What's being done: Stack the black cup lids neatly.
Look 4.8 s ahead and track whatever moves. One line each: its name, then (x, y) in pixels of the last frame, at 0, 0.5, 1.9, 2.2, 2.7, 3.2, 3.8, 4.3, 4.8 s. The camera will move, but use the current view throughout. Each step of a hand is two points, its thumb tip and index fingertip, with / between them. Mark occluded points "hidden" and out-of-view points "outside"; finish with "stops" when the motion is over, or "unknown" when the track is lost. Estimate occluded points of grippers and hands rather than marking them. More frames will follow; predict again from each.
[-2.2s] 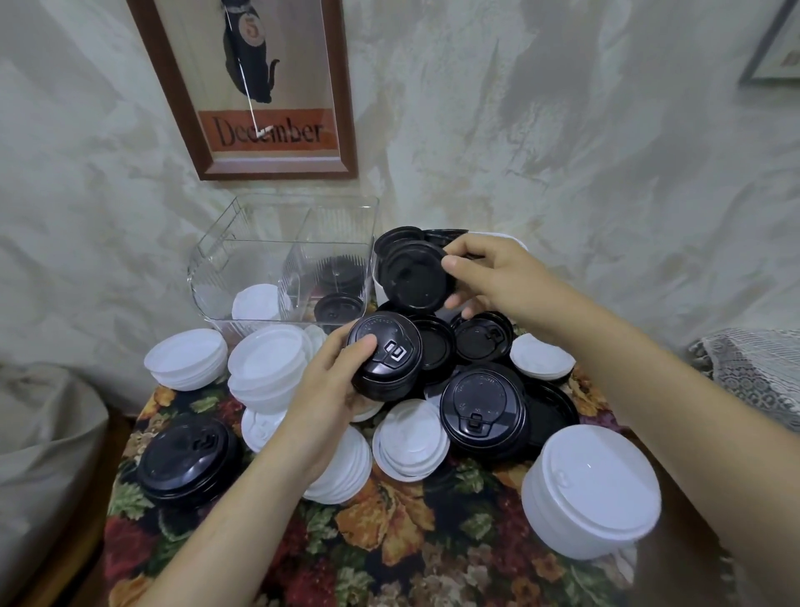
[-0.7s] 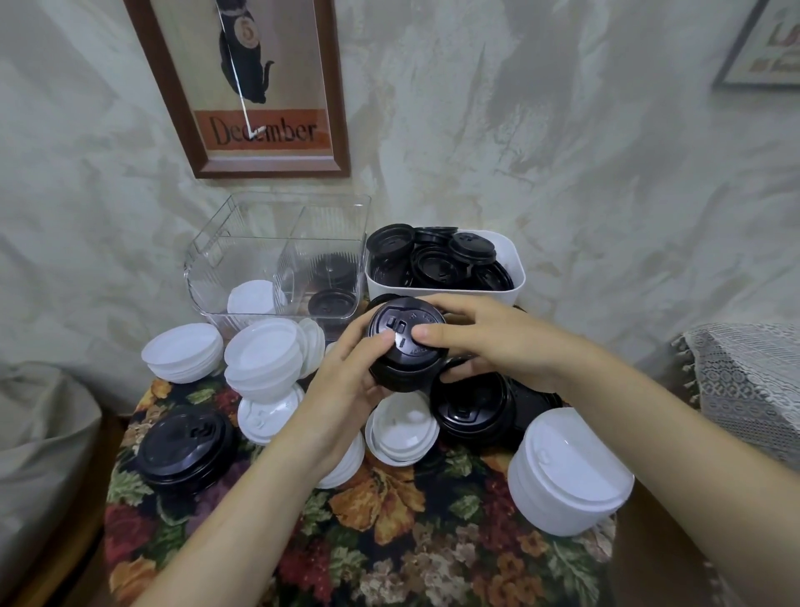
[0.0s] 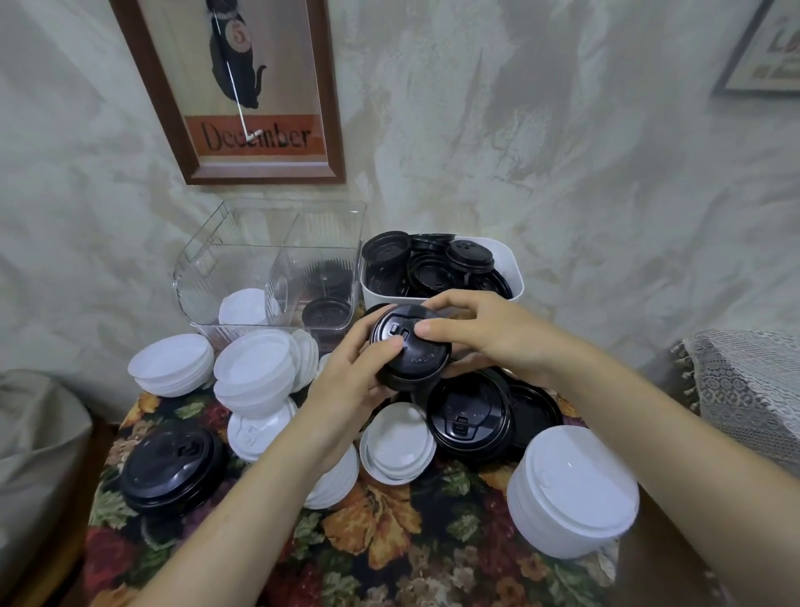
stack of black cup lids: (410, 349) (400, 347) (389, 517) (384, 518) (378, 524) (376, 525) (378, 514) (383, 522) (385, 527)
black sip lid: (469, 253) (470, 252) (375, 537) (369, 542) (361, 539) (364, 545) (409, 484) (382, 526) (379, 530)
left hand: (409, 340)/(408, 311) (396, 331)/(410, 318) (376, 563)/(377, 479) (371, 583)/(361, 475) (361, 584)/(356, 487) outside/(348, 481) (368, 600)/(350, 477) (373, 602)/(358, 483) outside/(359, 497)
right hand: (415, 326)/(415, 317) (462, 260)/(472, 250) (382, 584)/(369, 498) (381, 590)/(363, 502) (361, 584)/(376, 472) (368, 599)/(382, 475) (406, 531)/(411, 470) outside/(367, 500) outside/(372, 481)

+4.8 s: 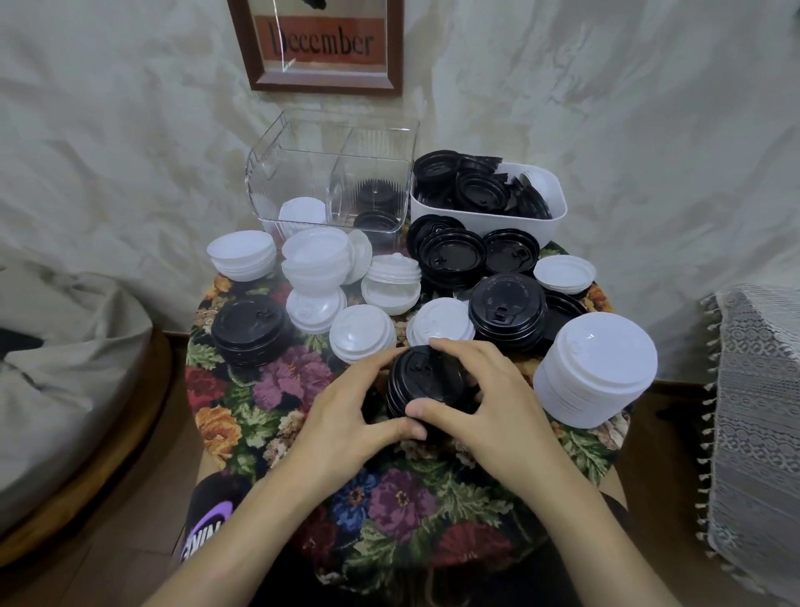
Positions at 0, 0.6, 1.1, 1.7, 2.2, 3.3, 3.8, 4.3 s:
small bunch of wide black lids: (481, 190) (481, 190) (481, 190) (481, 190) (481, 190) (485, 189) (485, 171) (490, 176)
left hand: (431, 432)/(416, 345) (419, 408)/(409, 337) (410, 397)/(411, 338) (420, 411)/(425, 341) (421, 252)/(414, 223) (478, 202)/(467, 174) (469, 175)/(469, 165) (495, 167)/(473, 168)
right hand: (410, 408)/(426, 337) (421, 396)/(428, 337) (414, 399)/(424, 343) (419, 410)/(417, 347) (458, 274)/(473, 260) (487, 198)/(501, 186) (496, 176)/(502, 169) (504, 196)/(498, 180)

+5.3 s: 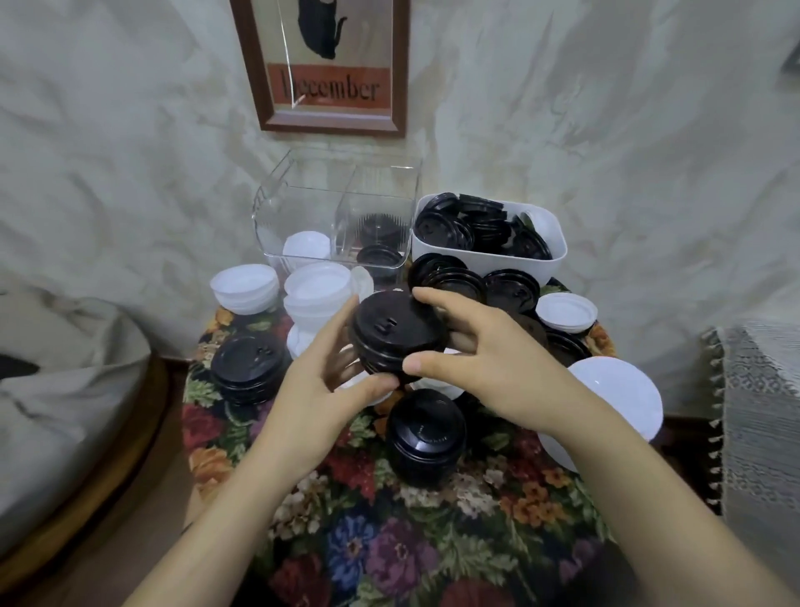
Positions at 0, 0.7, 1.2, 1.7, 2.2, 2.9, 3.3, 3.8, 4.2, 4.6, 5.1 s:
small bunch of wide black lids: (398, 333) (446, 373) (439, 393) (440, 384) (305, 344) (225, 353) (223, 349) (227, 354) (232, 356) hidden hidden
left hand: (398, 385)/(373, 300) (427, 452)/(418, 374) (430, 464)/(420, 386) (427, 461)/(404, 364) (294, 385)/(280, 313) (220, 376)/(221, 326) (229, 378)/(220, 320) (244, 381)/(225, 326) (243, 380)/(228, 319) (332, 301)/(333, 250) (446, 231)/(449, 230)
right hand: (406, 365)/(406, 293) (447, 404)/(455, 349) (438, 425)/(457, 359) (437, 417)/(455, 349) (314, 379)/(326, 305) (249, 378)/(267, 330) (243, 369)/(264, 327) (245, 376)/(267, 332) (276, 377)/(280, 354) (378, 303)/(386, 273) (519, 239)/(522, 229)

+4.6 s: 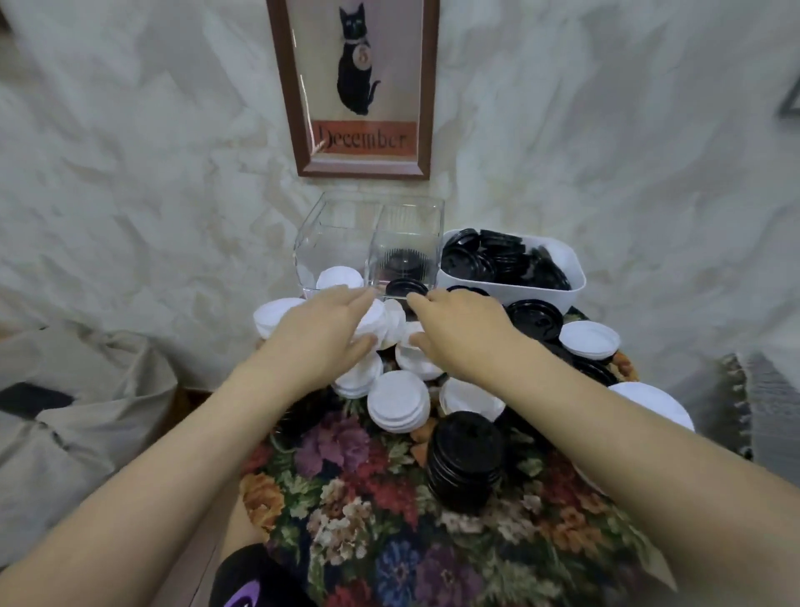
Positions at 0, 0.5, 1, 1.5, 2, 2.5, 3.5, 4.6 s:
small bunch of black lids: hidden hidden hidden (520, 266) (523, 258) (511, 263) (506, 267) (503, 264)
left hand: (374, 332)/(373, 285) (473, 265)/(474, 264) (497, 277)/(491, 262) (503, 274)/(503, 252) (514, 256)/(506, 244) (519, 273)/(496, 237) (517, 272)/(486, 248) (506, 273)/(491, 250)
right hand: (416, 333)/(422, 306) (542, 271)/(543, 262) (519, 270)/(527, 263) (528, 257)/(536, 266) (532, 245)/(527, 242) (543, 270)/(540, 272) (529, 292)/(528, 272) (518, 274)/(528, 265)

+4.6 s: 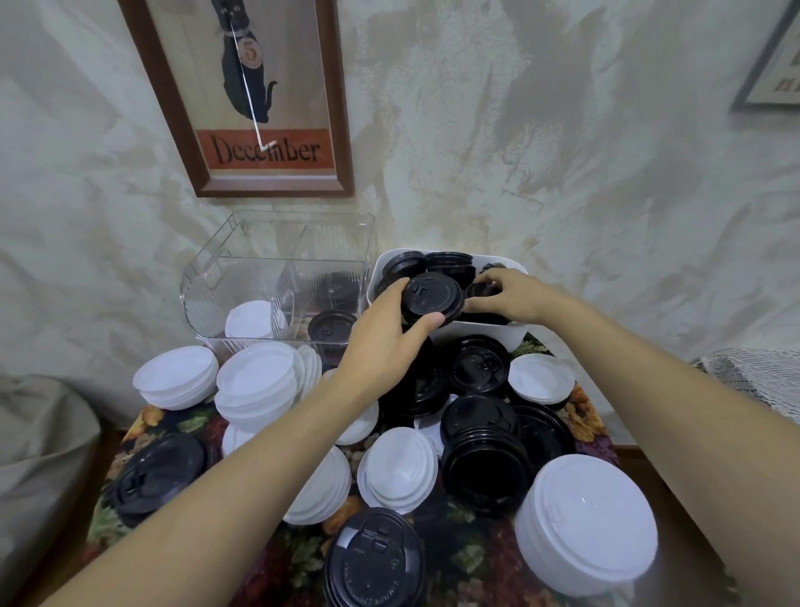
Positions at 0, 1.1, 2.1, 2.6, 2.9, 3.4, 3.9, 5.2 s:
stack of black cup lids: (374, 562) (374, 562) (374, 562) (387, 577) (379, 585) (378, 584) (375, 604) outside
small bunch of black lids: (432, 299) (404, 369) (350, 534) (368, 572) (365, 580) (364, 581) (360, 583) (355, 582)
short stack of black lids: (485, 295) (465, 298) (397, 430) (408, 518) (408, 517) (392, 543) (406, 542) (416, 539)
left hand: (435, 312)/(419, 281) (415, 394)/(387, 335) (355, 578)/(340, 484) outside/(364, 518) outside/(375, 519) outside/(371, 509) outside/(374, 499) outside/(343, 488)
right hand: (456, 304)/(471, 289) (470, 304)/(472, 287) (400, 413)/(394, 378) (417, 496)/(415, 464) (418, 499)/(414, 467) (414, 508)/(403, 487) (435, 509)/(420, 489) (384, 576)/(421, 467)

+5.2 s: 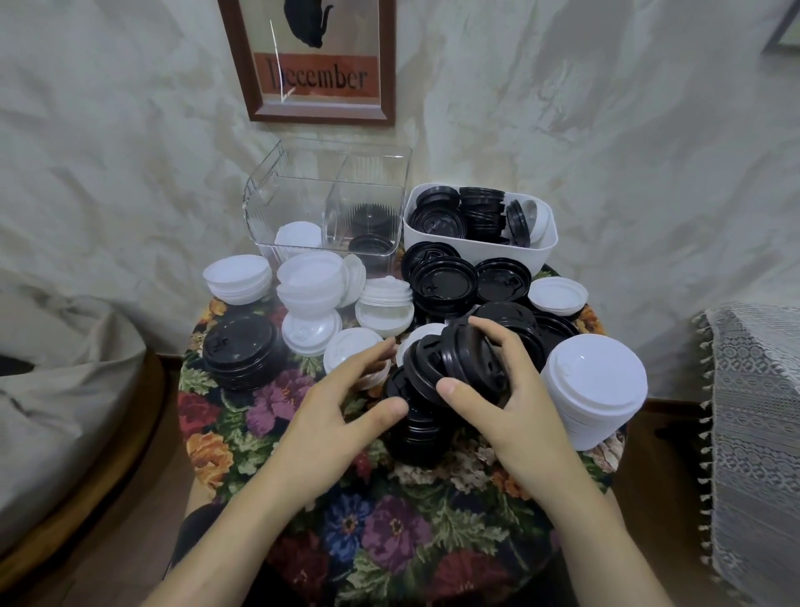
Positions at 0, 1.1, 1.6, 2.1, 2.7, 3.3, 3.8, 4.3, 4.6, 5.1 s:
short stack of black lids: (460, 364) (460, 351) (438, 390) (469, 380) (468, 386) (457, 390) (457, 391) (431, 387) (423, 389) (421, 393)
left hand: (413, 399)/(399, 336) (400, 385)/(398, 338) (419, 435)/(405, 360) (411, 421)/(404, 355) (430, 434)/(421, 355) (433, 442)/(418, 354) (435, 442)/(420, 362) (433, 439)/(413, 351) (429, 443)/(417, 361) (423, 443)/(417, 367)
right hand: (437, 382)/(464, 319) (438, 372)/(471, 307) (418, 424)/(434, 337) (439, 400)/(464, 334) (441, 408)/(462, 344) (434, 412)/(450, 345) (431, 416)/(452, 342) (414, 419)/(413, 352) (411, 420)/(419, 341) (412, 429)/(421, 348)

